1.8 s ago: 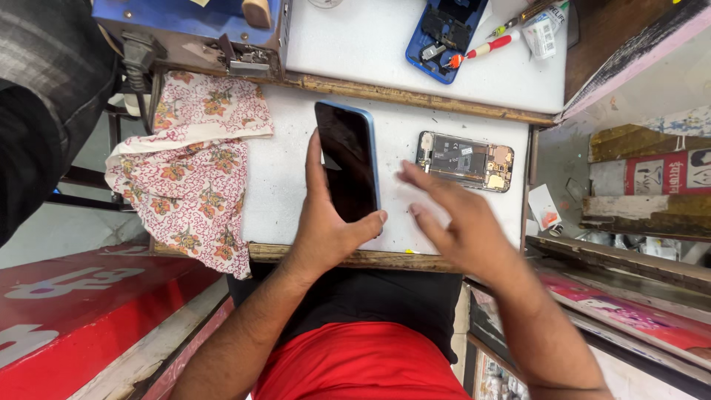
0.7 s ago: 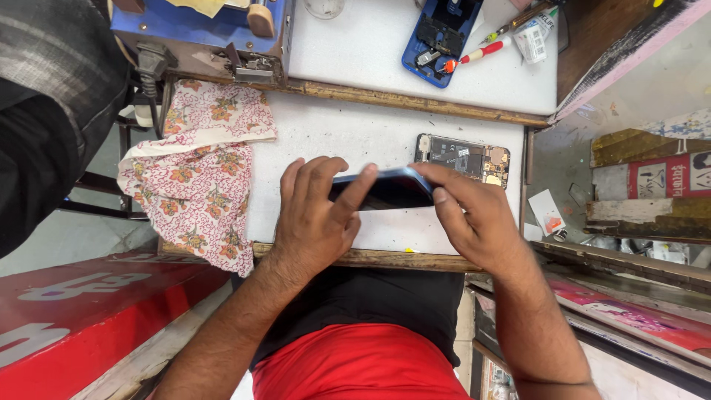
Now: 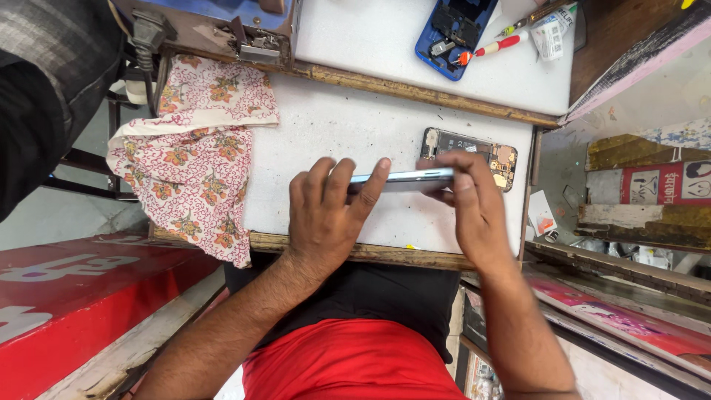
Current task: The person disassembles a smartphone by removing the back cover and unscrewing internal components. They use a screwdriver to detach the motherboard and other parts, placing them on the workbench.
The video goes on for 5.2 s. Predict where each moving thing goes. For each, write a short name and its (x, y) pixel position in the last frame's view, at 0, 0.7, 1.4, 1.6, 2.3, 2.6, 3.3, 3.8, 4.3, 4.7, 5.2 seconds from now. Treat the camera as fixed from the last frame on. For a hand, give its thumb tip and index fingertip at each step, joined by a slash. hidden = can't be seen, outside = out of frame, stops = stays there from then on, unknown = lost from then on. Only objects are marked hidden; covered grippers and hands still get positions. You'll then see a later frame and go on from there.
black smartphone body with yellow-edged battery: (383, 186) (390, 199) (384, 193) (379, 193) (383, 189) (394, 191) (398, 196) (400, 199) (396, 194) (389, 185) (368, 181)
light blue phone back cover: (389, 177) (386, 188) (379, 186) (374, 185) (380, 181) (391, 180) (389, 174) (382, 164) (364, 169) (363, 169) (344, 159)
left hand: (362, 185)/(388, 164) (349, 228)/(361, 196) (334, 234)/(355, 188) (328, 235)/(351, 187) (345, 220)/(356, 181) (352, 229)/(364, 184) (376, 198)/(383, 153) (356, 195)/(371, 152) (341, 209)/(351, 164) (361, 225)/(350, 156) (353, 212)/(330, 157)
right hand: (461, 172)/(440, 159) (453, 163)/(434, 132) (431, 161)/(414, 118) (422, 156)/(405, 117) (421, 163)/(402, 128) (436, 166)/(417, 133) (451, 173)/(446, 136) (438, 181)/(446, 135) (439, 167)/(433, 122) (414, 142)/(400, 98) (387, 139)/(380, 107)

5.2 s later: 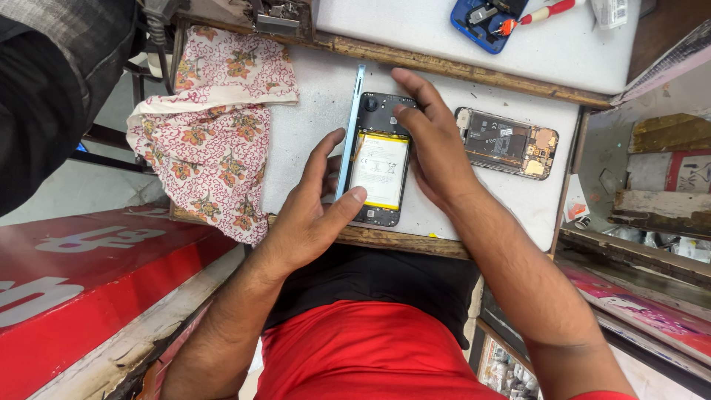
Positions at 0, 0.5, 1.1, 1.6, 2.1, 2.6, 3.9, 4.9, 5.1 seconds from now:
light blue phone back cover: (351, 136) (361, 124) (331, 134) (339, 128) (339, 128) (339, 128) (335, 112) (292, 123) (309, 108)
left hand: (362, 193)/(340, 134) (373, 176)/(350, 125) (309, 171)/(291, 125) (301, 168)/(288, 139) (349, 157)/(337, 116) (329, 158)/(314, 108) (334, 155)/(333, 126) (275, 136)/(274, 106) (302, 154)/(297, 123)
right hand: (401, 115)/(396, 80) (407, 159)/(405, 116) (385, 225)/(392, 178) (408, 209)/(406, 183) (418, 204)/(411, 189) (413, 205)/(408, 193) (353, 157)/(353, 138) (417, 161)/(411, 141) (437, 199)/(428, 187)

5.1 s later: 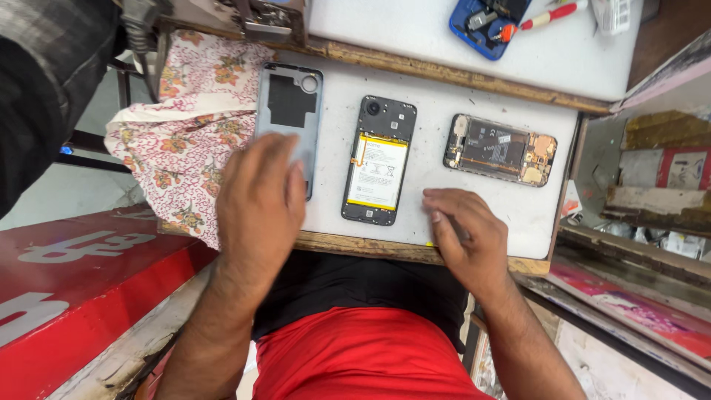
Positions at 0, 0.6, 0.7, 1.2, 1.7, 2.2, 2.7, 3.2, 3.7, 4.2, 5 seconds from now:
red and white screwdriver with orange magnet: (541, 19) (541, 19) (562, 6) outside (342, 127) (363, 144) outside outside outside outside outside
left hand: (296, 167)/(290, 136) (507, 57)/(515, 34) (519, 33)/(533, 12) outside (370, 162)/(302, 56) (394, 172)/(335, 97) outside outside outside outside outside
right hand: (436, 210)/(427, 198) (454, 208)/(445, 205) (449, 205)/(445, 200) (446, 206)/(443, 195) (448, 210)/(433, 208) (396, 210)/(415, 167) outside outside outside outside outside

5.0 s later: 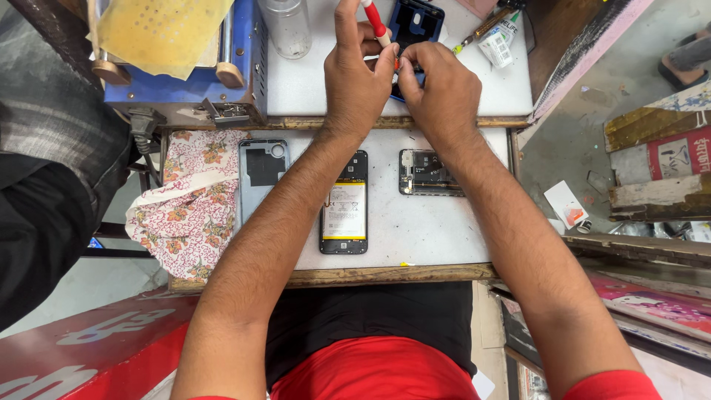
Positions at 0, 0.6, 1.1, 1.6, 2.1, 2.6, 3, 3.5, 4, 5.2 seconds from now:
red and white screwdriver with orange magnet: (380, 31) (372, 27) (373, 26) (375, 30) (377, 31) (386, 36) (389, 40) (389, 47) (388, 55) (290, 250)
left hand: (393, 43)/outside (383, 39)/outside (385, 36)/outside (392, 35)/(349, 3) (392, 38)/(346, 3) (400, 46)/(361, 5) (400, 53)/(378, 10) (417, 71)/(436, 41) (393, 69)/(385, 32) (312, 247)/(273, 233)
right hand: (404, 60)/(410, 56) (404, 68)/(406, 52) (416, 73)/(422, 65) (405, 67)/(412, 63) (409, 69)/(416, 64) (416, 72)/(421, 70) (414, 73)/(416, 62) (407, 83)/(418, 75) (414, 82)/(419, 79) (353, 211)/(347, 206)

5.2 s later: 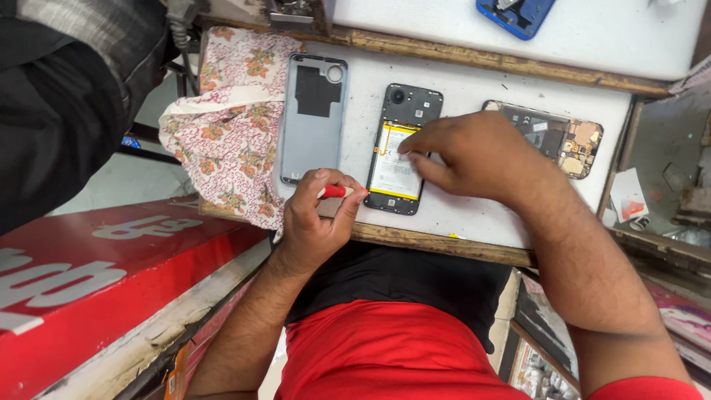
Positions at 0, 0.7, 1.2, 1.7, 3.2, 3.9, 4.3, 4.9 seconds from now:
red and white screwdriver with orange magnet: (338, 192) (368, 191) (365, 192) (363, 192) hidden hidden (318, 191) (270, 191)
left hand: (359, 192)/(324, 171) (370, 201)/(365, 187) (360, 211)/(373, 204) (358, 201)/(363, 181) (356, 207)/(374, 186) (356, 206)/(371, 192) (341, 194)/(314, 168) (280, 187)/(231, 153)
right hand: (414, 160)/(407, 152) (415, 170)/(409, 165) (414, 172)/(406, 166) (409, 173)/(402, 167) (387, 198)/(387, 186) (386, 196)/(383, 179) (366, 201)/(369, 190) (330, 168)/(333, 159)

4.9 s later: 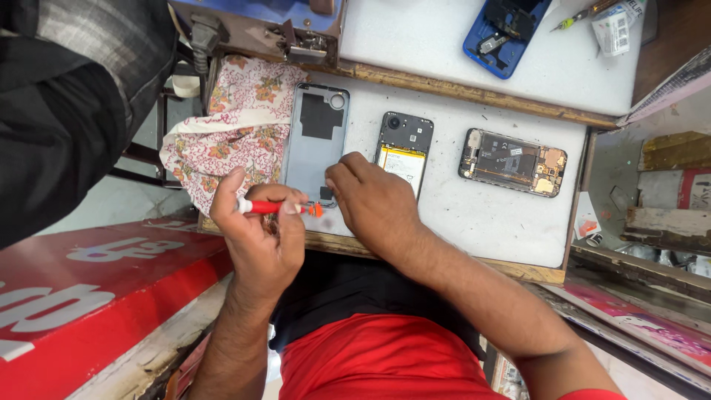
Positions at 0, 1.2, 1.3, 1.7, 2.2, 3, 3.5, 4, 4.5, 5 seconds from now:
black smartphone body with yellow-edged battery: (401, 164) (425, 173) (426, 177) (431, 174) (434, 180) (450, 189) (445, 193) (439, 182) (431, 176) (428, 176)
red and white screwdriver with orange magnet: (280, 208) (408, 231) (411, 238) (424, 246) (431, 254) (355, 238) (370, 239) (390, 226) (385, 225) (384, 222)
left hand: (289, 204)/(246, 171) (415, 229)/(412, 196) (417, 234)/(413, 200) (419, 240)/(418, 206) (434, 238)/(426, 207) (371, 235)/(372, 219) (396, 243)/(386, 212) (436, 253)/(396, 175) (429, 247)/(390, 172) (425, 244)/(388, 170)
right hand: (333, 188)/(337, 180) (449, 187)/(445, 144) (449, 190)/(439, 143) (437, 196)/(449, 145) (446, 197)/(464, 154) (476, 190)/(464, 134) (477, 191)/(445, 140) (471, 191)/(465, 163) (459, 192)/(453, 185) (456, 190)/(450, 187)

